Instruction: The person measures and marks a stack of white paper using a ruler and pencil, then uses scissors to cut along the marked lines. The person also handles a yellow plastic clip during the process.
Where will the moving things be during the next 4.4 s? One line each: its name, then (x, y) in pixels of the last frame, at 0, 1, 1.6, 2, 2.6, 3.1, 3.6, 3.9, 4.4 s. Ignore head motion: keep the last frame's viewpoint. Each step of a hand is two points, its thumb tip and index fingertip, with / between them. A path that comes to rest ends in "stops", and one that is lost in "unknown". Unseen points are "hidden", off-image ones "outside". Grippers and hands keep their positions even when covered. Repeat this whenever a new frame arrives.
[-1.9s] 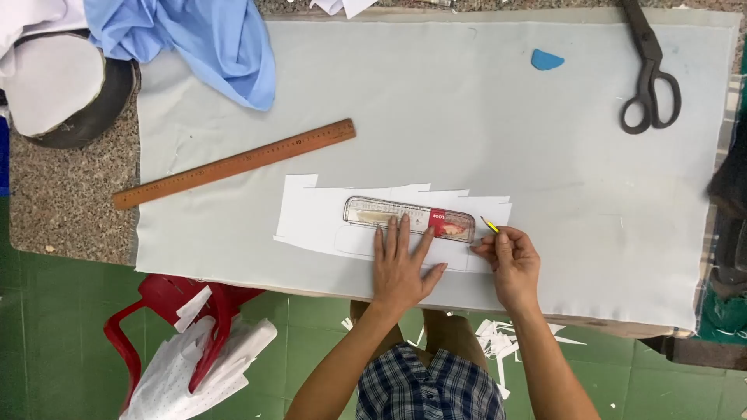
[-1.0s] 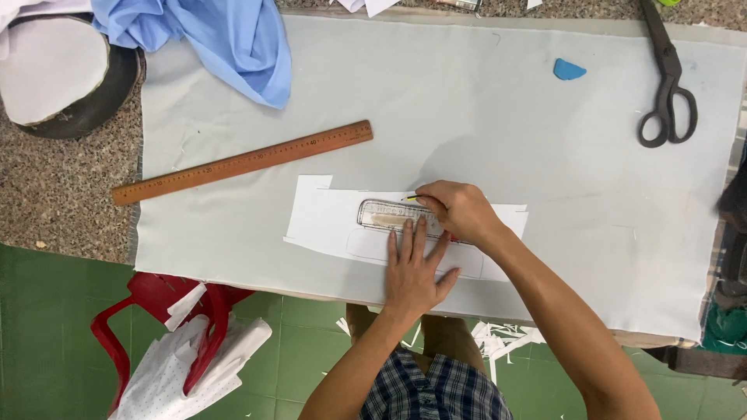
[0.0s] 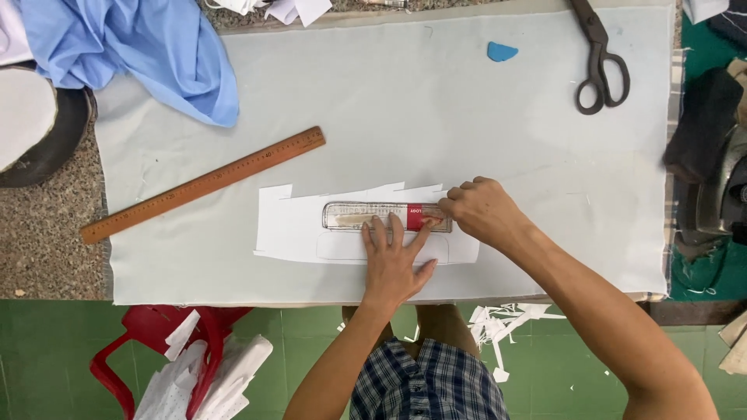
short yellow and black pencil: hidden (345, 250) (435, 235) (456, 190) (440, 197) stops
left hand: (434, 262)/(428, 225) (375, 217)/(430, 227) (379, 212)/(430, 226) (385, 241)/(421, 227) (432, 254)/(425, 221) (432, 254)/(422, 221) (430, 255)/(420, 222) (404, 256)/(378, 222) (404, 255)/(378, 220)
right hand: (457, 201)/(460, 213) (338, 248)/(337, 246) (444, 245)/(445, 240) (458, 219)/(455, 199) (449, 219)/(441, 208) stops

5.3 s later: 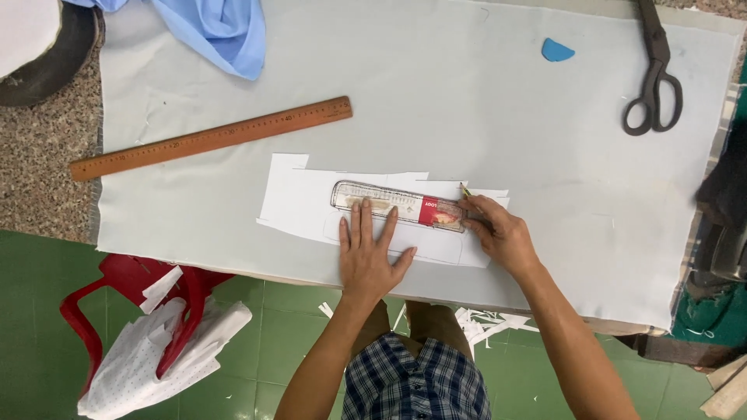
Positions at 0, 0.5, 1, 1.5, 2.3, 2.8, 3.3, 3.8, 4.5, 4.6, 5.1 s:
short yellow and black pencil: (467, 194) (448, 173) (328, 197) (330, 199) (343, 174) (490, 208) (359, 227) (347, 219) (384, 223) (485, 246) (483, 244)
left hand: (415, 248)/(395, 209) (414, 248)/(391, 209) (413, 253)/(398, 211) (413, 250)/(402, 207) (412, 250)/(403, 211) (385, 229)/(403, 206) (393, 216)/(402, 201) (376, 205)/(409, 211) (365, 196)/(407, 209) (361, 195)/(404, 208) (447, 245)/(463, 221)
right hand: (467, 222)/(469, 198) (458, 194)/(450, 182) (323, 189)/(322, 188) (327, 192)/(325, 191) (340, 179)/(347, 174) (497, 215)/(495, 207) (365, 234)/(365, 225) (346, 224)/(348, 218) (393, 235)/(394, 226) (484, 259)/(487, 252) (487, 256)/(488, 256)

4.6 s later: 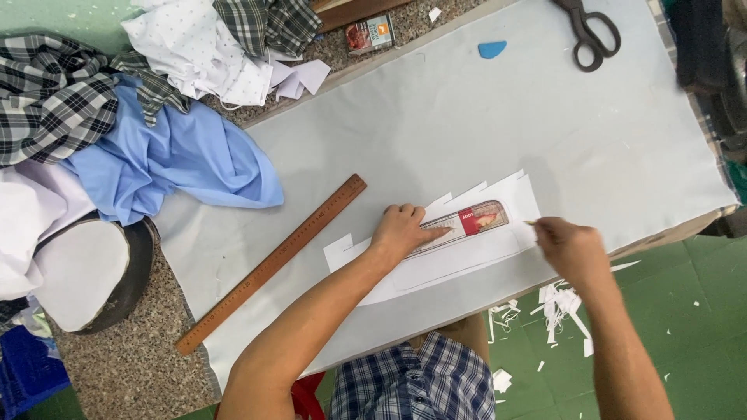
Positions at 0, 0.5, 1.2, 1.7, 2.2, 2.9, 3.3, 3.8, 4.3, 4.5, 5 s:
short yellow and black pencil: (532, 223) (532, 224) (520, 234) (510, 240) (488, 241) (483, 238) (458, 187) (400, 63) (392, 48) (399, 56) (408, 110)
small dark plaid cloth: (266, 26) (266, 26) (266, 26) (266, 26) (266, 26) (266, 26) (266, 26) (266, 26) (266, 26) (259, 38) (309, 59)
left hand: (406, 240)/(446, 230) (505, 242)/(506, 216) (498, 240)/(506, 241) (488, 246)/(495, 253) (466, 247)/(471, 257) (454, 251)/(461, 259) (431, 332)/(420, 312) (353, 13)/outside (304, 12)/(296, 8) (285, 43)/(291, 49) (340, 93)/(334, 82)
right hand: (539, 234)/(537, 226) (542, 231)/(543, 231) (531, 235)/(522, 233) (522, 240)/(511, 236) (499, 239)/(488, 237) (495, 235)/(492, 236) (475, 187)/(460, 183) (399, 99)/(394, 71) (390, 78)/(385, 52) (398, 85)/(393, 62) (422, 115)/(416, 108)

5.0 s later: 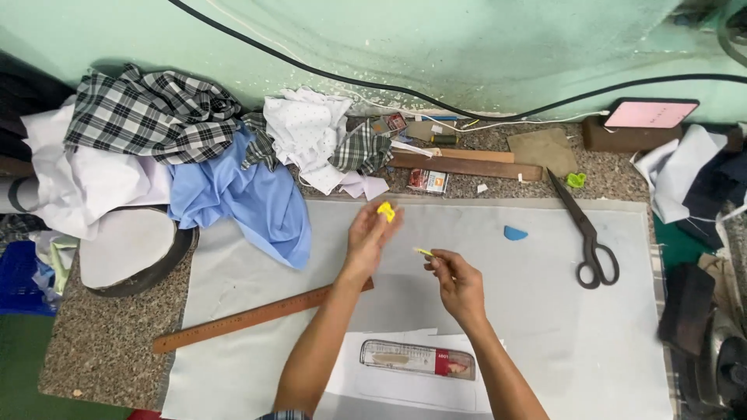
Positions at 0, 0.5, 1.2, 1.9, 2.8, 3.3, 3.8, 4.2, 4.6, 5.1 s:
short yellow and black pencil: (426, 252) (380, 397) outside outside outside outside outside outside outside outside
yellow plastic clip-like sharpener: (385, 211) (356, 373) outside outside outside outside outside outside outside outside
left hand: (383, 214)/(383, 202) (354, 388)/(352, 360) outside outside outside outside outside outside outside outside
right hand: (435, 261)/(433, 254) (398, 403)/(395, 403) outside outside outside outside outside outside outside outside

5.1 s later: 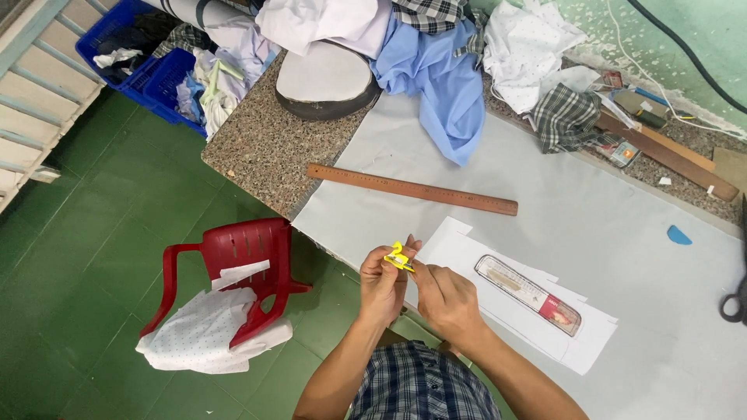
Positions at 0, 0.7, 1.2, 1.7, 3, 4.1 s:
short yellow and black pencil: (407, 268) (418, 269) (407, 304) (415, 296) (408, 272) (419, 282)
yellow plastic clip-like sharpener: (397, 257) (408, 260) (406, 293) (348, 234) (394, 262) (403, 271)
left hand: (386, 262)/(392, 250) (401, 271)/(405, 259) (394, 296)/(400, 297) (356, 239)/(358, 228) (386, 273)/(387, 255) (393, 282)/(398, 267)
right hand: (418, 271)/(411, 262) (417, 275)/(424, 266) (411, 309)/(404, 323) (417, 311)/(407, 305) (416, 279)/(413, 269) (424, 287)/(423, 280)

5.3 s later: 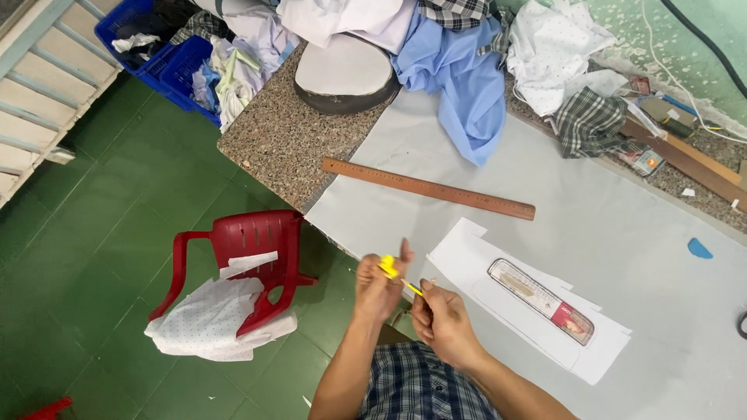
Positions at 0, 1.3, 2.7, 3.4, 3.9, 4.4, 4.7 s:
short yellow and black pencil: (414, 289) (586, 304) (609, 357) (573, 353) (654, 365) (613, 345) (669, 354)
rounded template with red label: (540, 302) (556, 297) (582, 220) (582, 182) stops
yellow plastic clip-like sharpener: (389, 267) (641, 109) (641, 109) (641, 109) hidden hidden hidden
long wooden ruler: (428, 188) (428, 188) (428, 188) (435, 149) (518, 316) (485, 312) (452, 262)
left hand: (376, 274)/(382, 266) (613, 249)/(621, 215) (549, 229)/(552, 211) (446, 155)/(437, 154) (484, 283)/(480, 287) (519, 336)/(517, 304) (482, 282)/(474, 290)
right hand: (425, 283)/(422, 317) (554, 313)/(577, 292) (572, 353)/(600, 342) (533, 361)/(565, 337) (618, 383)/(649, 362) (599, 354)/(610, 347) (612, 364)/(653, 341)

